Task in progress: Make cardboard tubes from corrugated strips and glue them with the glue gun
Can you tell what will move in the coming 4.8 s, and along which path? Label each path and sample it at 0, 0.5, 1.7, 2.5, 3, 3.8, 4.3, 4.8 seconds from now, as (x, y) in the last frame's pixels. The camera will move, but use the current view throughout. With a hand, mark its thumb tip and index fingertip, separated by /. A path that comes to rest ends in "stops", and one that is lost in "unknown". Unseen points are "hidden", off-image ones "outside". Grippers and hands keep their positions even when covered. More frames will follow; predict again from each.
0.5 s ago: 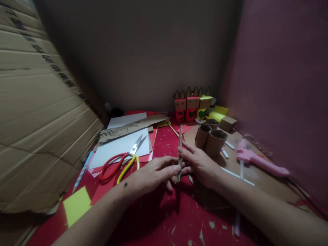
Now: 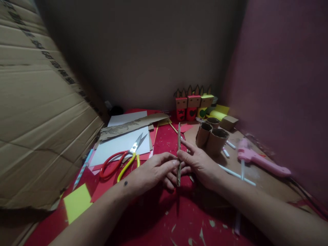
brown corrugated cardboard strip: (179, 154) (178, 157) (175, 158) (175, 158) (176, 156) (172, 153) stops
left hand: (181, 162)/(181, 167) (180, 164)/(182, 167) (174, 176)/(182, 184) (176, 178)/(176, 186) (175, 178)/(176, 186) (171, 174)/(170, 182) (172, 171)/(171, 179) (173, 169)/(174, 177)
right hand: (177, 151)/(179, 139) (175, 154)/(178, 141) (171, 161)/(177, 150) (178, 174)/(165, 152) (181, 174)/(165, 151) (176, 176)/(165, 150) (175, 175)/(163, 153) (173, 173)/(165, 150)

